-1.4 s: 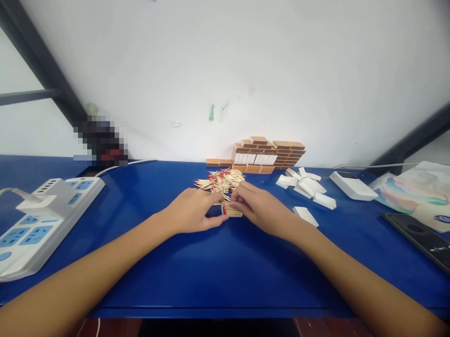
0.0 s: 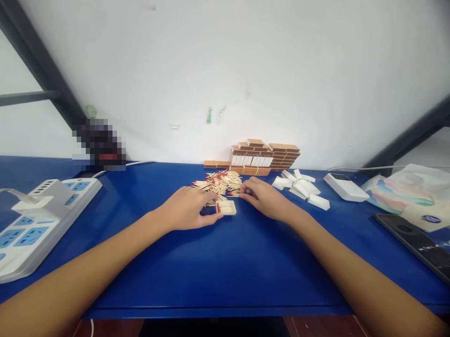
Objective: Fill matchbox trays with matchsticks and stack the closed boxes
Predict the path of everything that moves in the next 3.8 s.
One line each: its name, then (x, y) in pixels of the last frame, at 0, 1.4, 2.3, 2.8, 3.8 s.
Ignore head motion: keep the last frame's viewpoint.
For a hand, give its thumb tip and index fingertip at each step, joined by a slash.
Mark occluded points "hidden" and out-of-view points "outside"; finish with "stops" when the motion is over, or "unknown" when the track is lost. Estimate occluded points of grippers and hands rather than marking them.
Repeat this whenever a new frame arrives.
white matchbox tray with matches: (226, 208) (224, 206) (222, 199) (221, 200) (225, 204)
left hand: (221, 217)/(216, 207) (218, 214)/(211, 205) (217, 207)/(212, 199) (215, 207)/(207, 201) (219, 211)/(212, 203)
right hand: (242, 194)/(243, 196) (241, 194)/(245, 198) (242, 193)/(243, 196) (243, 195)/(241, 198) (238, 199)/(236, 203)

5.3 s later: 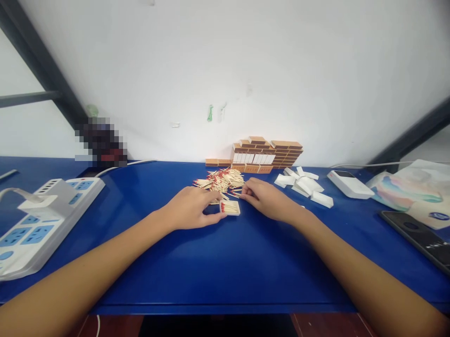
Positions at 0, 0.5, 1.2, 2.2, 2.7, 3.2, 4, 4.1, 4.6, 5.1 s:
white matchbox tray with matches: (230, 208) (226, 204) (225, 202) (227, 202) (225, 196) (221, 191) (228, 203) (228, 203) (220, 188) (224, 197)
left hand: (225, 216)/(219, 205) (221, 212)/(215, 203) (219, 209)/(210, 202) (221, 211)/(213, 202) (220, 205)/(214, 197) (218, 199)/(213, 189) (223, 210)/(220, 199) (223, 211)/(220, 200) (214, 194)/(208, 184) (218, 202)/(212, 194)
right hand: (242, 195)/(246, 198) (246, 194)/(247, 197) (250, 191)/(251, 196) (240, 195)/(242, 199) (238, 194)/(237, 196) (239, 188)/(242, 193) (232, 205)/(236, 208) (232, 203)/(235, 207) (235, 200)/(239, 200) (245, 186)/(247, 190)

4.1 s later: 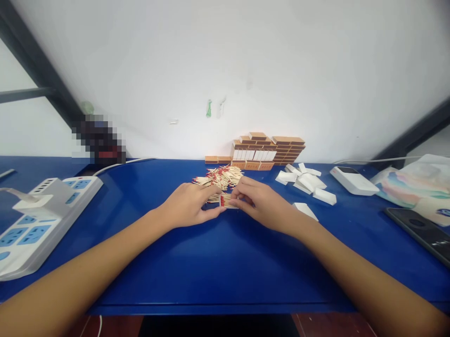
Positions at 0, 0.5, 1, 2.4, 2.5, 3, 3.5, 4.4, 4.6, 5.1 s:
white matchbox tray with matches: (228, 201) (220, 186) (224, 195) (224, 193) (219, 187) (222, 192) (229, 199) (229, 205) (230, 205) (226, 190)
left hand: (223, 209)/(219, 198) (213, 192)/(208, 182) (218, 200)/(211, 192) (216, 196)/(211, 186) (215, 195)/(210, 185) (214, 195)/(210, 187) (222, 206)/(217, 194) (225, 212)/(219, 202) (225, 212)/(220, 204) (221, 200)/(216, 190)
right hand: (232, 202)/(236, 205) (236, 198)/(239, 198) (245, 184)/(247, 188) (244, 189)/(244, 192) (244, 190)/(245, 193) (245, 183)/(247, 186) (236, 193)/(236, 196) (229, 204)/(232, 206) (230, 203)/(233, 206) (246, 180)/(247, 183)

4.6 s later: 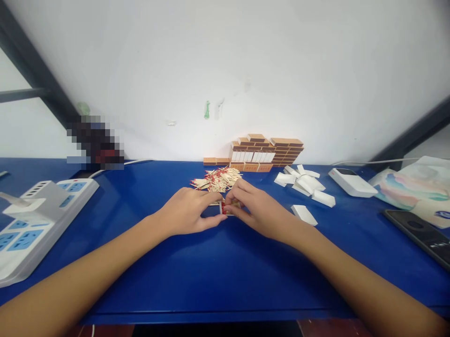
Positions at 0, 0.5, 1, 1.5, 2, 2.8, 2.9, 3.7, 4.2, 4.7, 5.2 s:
white matchbox tray with matches: (228, 208) (224, 192) (231, 210) (230, 209) (224, 200) (227, 201) (227, 201) (226, 200) (227, 203) (228, 206) (226, 196)
left hand: (223, 215)/(218, 206) (219, 203)/(214, 192) (223, 213)/(220, 202) (225, 217)/(220, 205) (220, 208)/(212, 200) (222, 208)/(218, 194) (222, 208)/(219, 194) (222, 208)/(220, 193) (223, 210)/(220, 195) (225, 212)/(221, 200) (222, 206)/(217, 195)
right hand: (228, 206)/(231, 209) (245, 182)/(246, 185) (240, 186)/(242, 185) (234, 184)/(235, 186) (242, 185)/(243, 186) (236, 199)/(235, 200) (237, 199)/(237, 202) (234, 197)/(233, 198) (236, 199)/(233, 200) (233, 202)/(237, 206) (248, 176)/(253, 182)

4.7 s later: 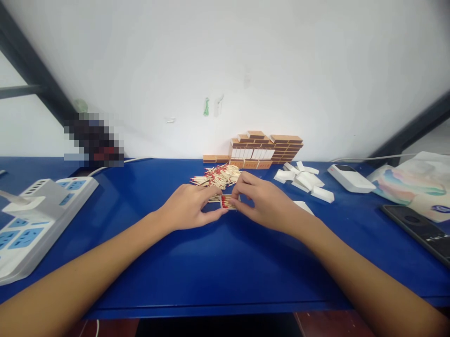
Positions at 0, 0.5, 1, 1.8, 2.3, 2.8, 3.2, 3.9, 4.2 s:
white matchbox tray with matches: (229, 202) (226, 193) (229, 196) (226, 191) (236, 217) (234, 213) (236, 214) (236, 215) (244, 195)
orange-brown matchbox sleeve: (292, 138) (292, 138) (292, 138) (292, 138) (292, 138) (292, 136) (234, 175) (220, 183) (219, 185)
left hand: (225, 209)/(221, 196) (222, 202)/(217, 192) (223, 205)/(219, 192) (220, 200)/(216, 189) (230, 224)/(224, 215) (227, 221)/(223, 208) (220, 191)/(216, 164) (216, 193)/(214, 181) (215, 195)/(214, 183)
right hand: (234, 198)/(238, 202) (248, 173)/(253, 179) (242, 182)/(246, 185) (248, 174)/(254, 180) (290, 148)/(292, 154) (302, 121)/(302, 125) (254, 158)/(261, 170) (240, 226)/(240, 210) (249, 205)/(247, 194)

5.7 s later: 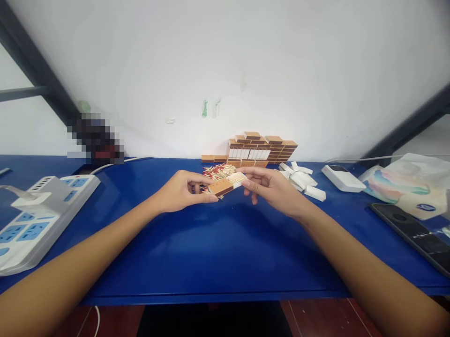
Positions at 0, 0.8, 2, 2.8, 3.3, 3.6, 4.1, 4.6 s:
white matchbox tray with matches: (237, 179) hidden hidden hidden (230, 189) (229, 185) (221, 172) (223, 173)
orange-brown matchbox sleeve: (221, 187) (219, 198) (224, 189) (222, 201) (219, 193) (216, 189) (209, 179) (211, 180)
left hand: (218, 202)/(219, 187) (222, 221)/(224, 183) (223, 200)/(224, 178) (225, 209)/(226, 195) (221, 201)/(221, 185) (222, 198)/(218, 180) (217, 187)/(211, 172) (217, 189)/(214, 173)
right hand: (241, 184)/(233, 173) (227, 195)/(210, 195) (233, 185)/(231, 190) (233, 201)/(234, 208) (237, 188)/(240, 198) (236, 189)/(237, 193) (229, 193)/(226, 170) (224, 203)/(223, 168)

